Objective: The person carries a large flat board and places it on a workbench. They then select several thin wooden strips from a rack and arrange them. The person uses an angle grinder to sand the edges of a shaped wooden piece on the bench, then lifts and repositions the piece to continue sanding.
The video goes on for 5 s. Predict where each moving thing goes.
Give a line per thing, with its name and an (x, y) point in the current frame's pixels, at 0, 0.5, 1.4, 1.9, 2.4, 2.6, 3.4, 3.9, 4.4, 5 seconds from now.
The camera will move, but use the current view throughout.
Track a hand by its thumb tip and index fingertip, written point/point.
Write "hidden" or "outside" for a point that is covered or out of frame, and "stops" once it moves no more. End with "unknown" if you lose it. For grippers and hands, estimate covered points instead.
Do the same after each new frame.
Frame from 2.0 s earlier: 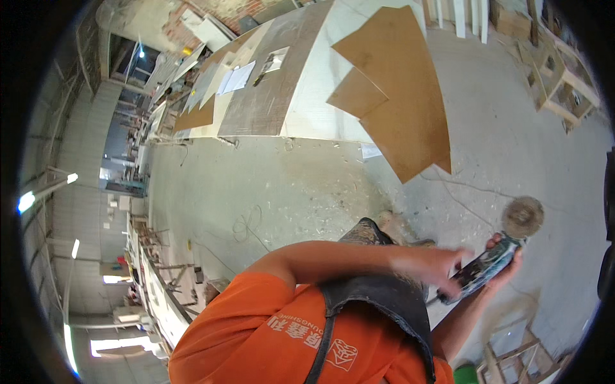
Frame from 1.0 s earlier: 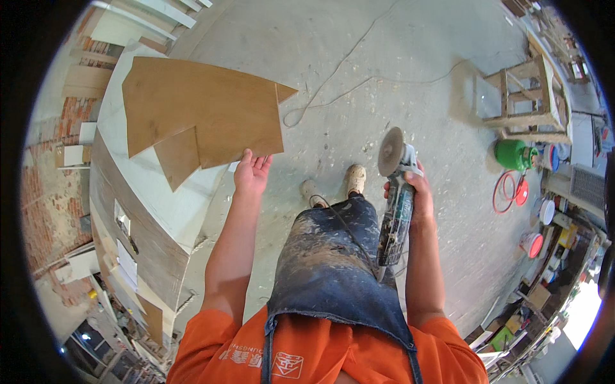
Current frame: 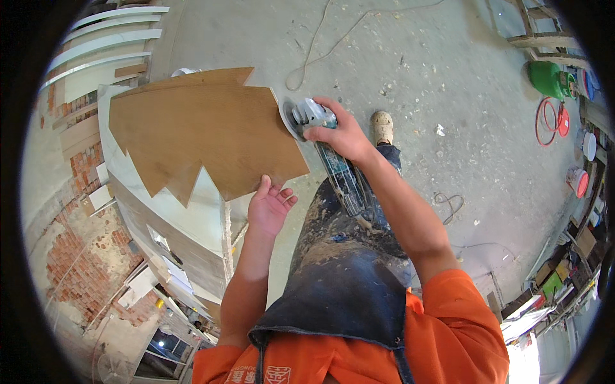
angle grinder: (332, 154) (351, 198) (352, 114) (352, 115) (345, 110) (344, 113) (326, 118) (341, 114) (339, 114) (344, 123)
wide brown board with one notch: (207, 132) (211, 130) (182, 128) (184, 123) (187, 127) (185, 129) (184, 135) (185, 137) (185, 142) (182, 147)
left hand: (263, 176)/(272, 180) (261, 177)/(272, 180) (284, 163)/(233, 151) (293, 158)/(247, 136) (293, 160)/(247, 137) (292, 162)/(247, 139) (293, 164)/(247, 139) (292, 165)/(245, 140) (293, 169)/(246, 143) (297, 169)/(249, 142)
right hand: (309, 135)/(315, 104) (335, 189)/(344, 155) (319, 104)/(306, 109) (323, 110)/(307, 113) (315, 105)/(300, 111) (313, 110)/(298, 114) (292, 111)/(282, 117) (311, 113)/(294, 116) (310, 113)/(293, 117) (320, 118)/(307, 124)

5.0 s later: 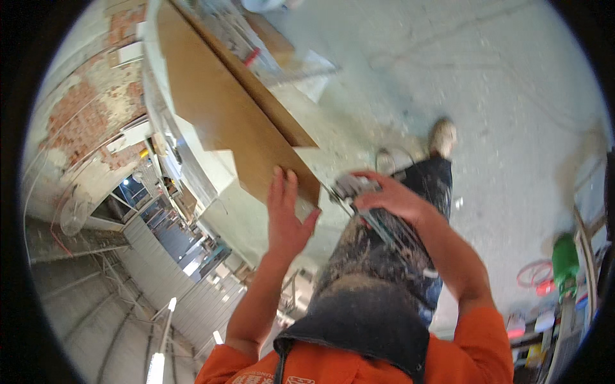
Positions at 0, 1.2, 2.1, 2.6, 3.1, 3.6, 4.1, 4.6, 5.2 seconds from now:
angle grinder: (373, 213) (494, 237) hidden hidden hidden hidden hidden outside outside
wide brown board with one notch: (226, 115) (238, 85) (227, 87) (227, 91) (225, 97) (227, 83) (248, 74) (197, 60) (197, 60)
brown zigzag board with pointed end: (259, 94) (259, 94) (259, 94) (259, 94) (233, 49) (249, 30) (283, 2) outside outside
left hand: (316, 212)/(290, 172) (300, 170)/(312, 160) (286, 170)/(288, 175) (279, 73)/(294, 54) (288, 87)/(285, 71) (310, 137)/(313, 117) (332, 177)/(337, 152) (252, 125)/(265, 132) unknown
right hand: (358, 202)/(350, 176) (521, 227)/(502, 199) unknown

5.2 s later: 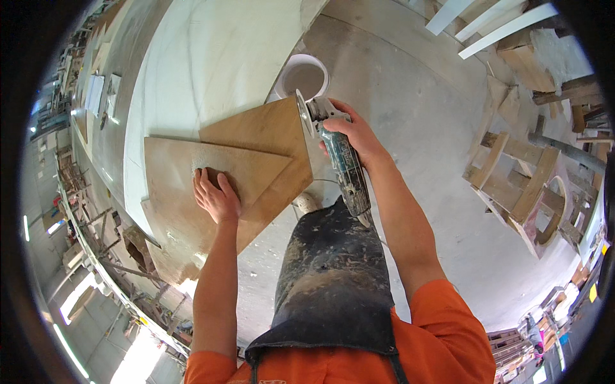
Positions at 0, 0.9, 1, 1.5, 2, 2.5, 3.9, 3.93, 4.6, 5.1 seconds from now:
angle grinder: (338, 154) (351, 210) (352, 214) (339, 171) (339, 176) (334, 216) (295, 211) (295, 211) (322, 169) (323, 154)
right hand: (327, 124)/(326, 102) (340, 200)/(340, 168) (340, 205)/(341, 172) (327, 144)/(333, 123) (324, 159)/(329, 130) (333, 189)/(334, 171) (305, 189)/(306, 168) (305, 189)/(305, 168) (317, 145)/(324, 119) (313, 137)/(321, 108)

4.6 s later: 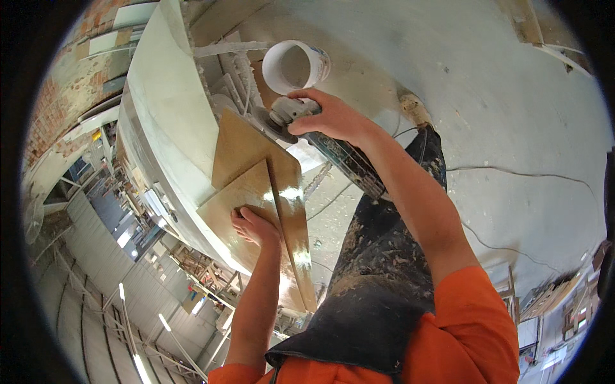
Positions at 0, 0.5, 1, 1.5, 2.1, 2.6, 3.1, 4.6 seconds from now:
angle grinder: (327, 144) (304, 131) (373, 176) (301, 121) (386, 180) (215, 31) (161, 78) (160, 86)
left hand: (243, 207)/(234, 209) (248, 211)/(237, 213) (248, 210)/(238, 213) (252, 212)/(241, 214) (257, 209)/(245, 212) (271, 195)/(254, 200) (274, 184)/(258, 190) (309, 274)/(314, 277)
right hand: (293, 128)/(290, 96) (277, 127)/(273, 92) (352, 171)/(342, 133) (272, 104)/(270, 92) (367, 170)/(359, 147) outside/(247, 24) (183, 46)/(198, 54) (341, 108)/(358, 100)

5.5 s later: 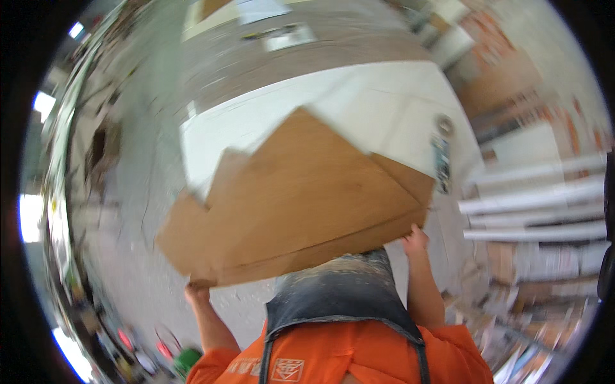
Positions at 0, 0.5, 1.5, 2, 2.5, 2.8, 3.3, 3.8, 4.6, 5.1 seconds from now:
wide brown board with one notch: (293, 202) (289, 210) (277, 224) (275, 223) (270, 217) (252, 236) (223, 288) (188, 277) (162, 170) (193, 103)
brown zigzag board with pointed end: (384, 226) (281, 206) stops
left hand: (191, 279)/(194, 270) (185, 282)/(187, 283) (171, 245)/(173, 238) (175, 240)/(181, 233) (165, 235)/(170, 229) (147, 247)/(152, 239) (124, 274)/(128, 267) (110, 242)/(114, 236) (110, 137)/(114, 132) (154, 65)/(160, 64)
right hand: (413, 223)/(410, 222) (405, 189)/(418, 180) (405, 240)/(408, 251) (405, 233)/(406, 246) (408, 241)/(409, 258) (396, 275)/(392, 285) (368, 344)/(360, 346) (308, 363)/(300, 364) (240, 271)/(244, 283) (236, 209)/(237, 226)

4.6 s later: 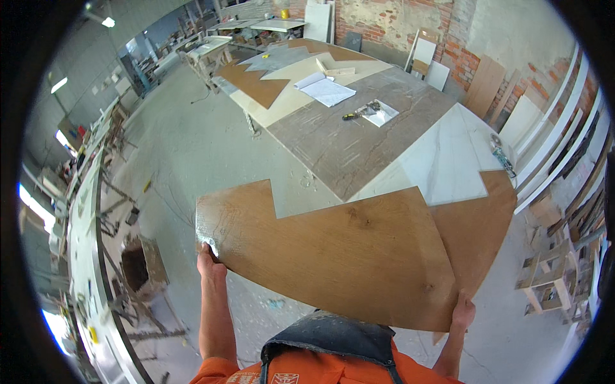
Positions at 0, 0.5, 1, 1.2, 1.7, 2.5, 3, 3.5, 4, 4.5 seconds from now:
wide brown board with one notch: (336, 254) (323, 180) (321, 168) (325, 167) (328, 168) (325, 160) (325, 152) stops
left hand: (204, 241)/(209, 235) (234, 153)/(239, 152) (259, 133)/(264, 134) (263, 134)/(267, 136) (268, 137)/(269, 139) (266, 137)/(268, 139) (271, 130)/(271, 132) (272, 129)/(265, 129) stops
right hand: (464, 288)/(461, 303) (433, 250)/(432, 267) (410, 254)/(403, 274) (413, 250)/(406, 270) (413, 246)/(408, 268) (371, 256)/(406, 243) (370, 250)/(400, 235) (364, 239)/(393, 225) stops

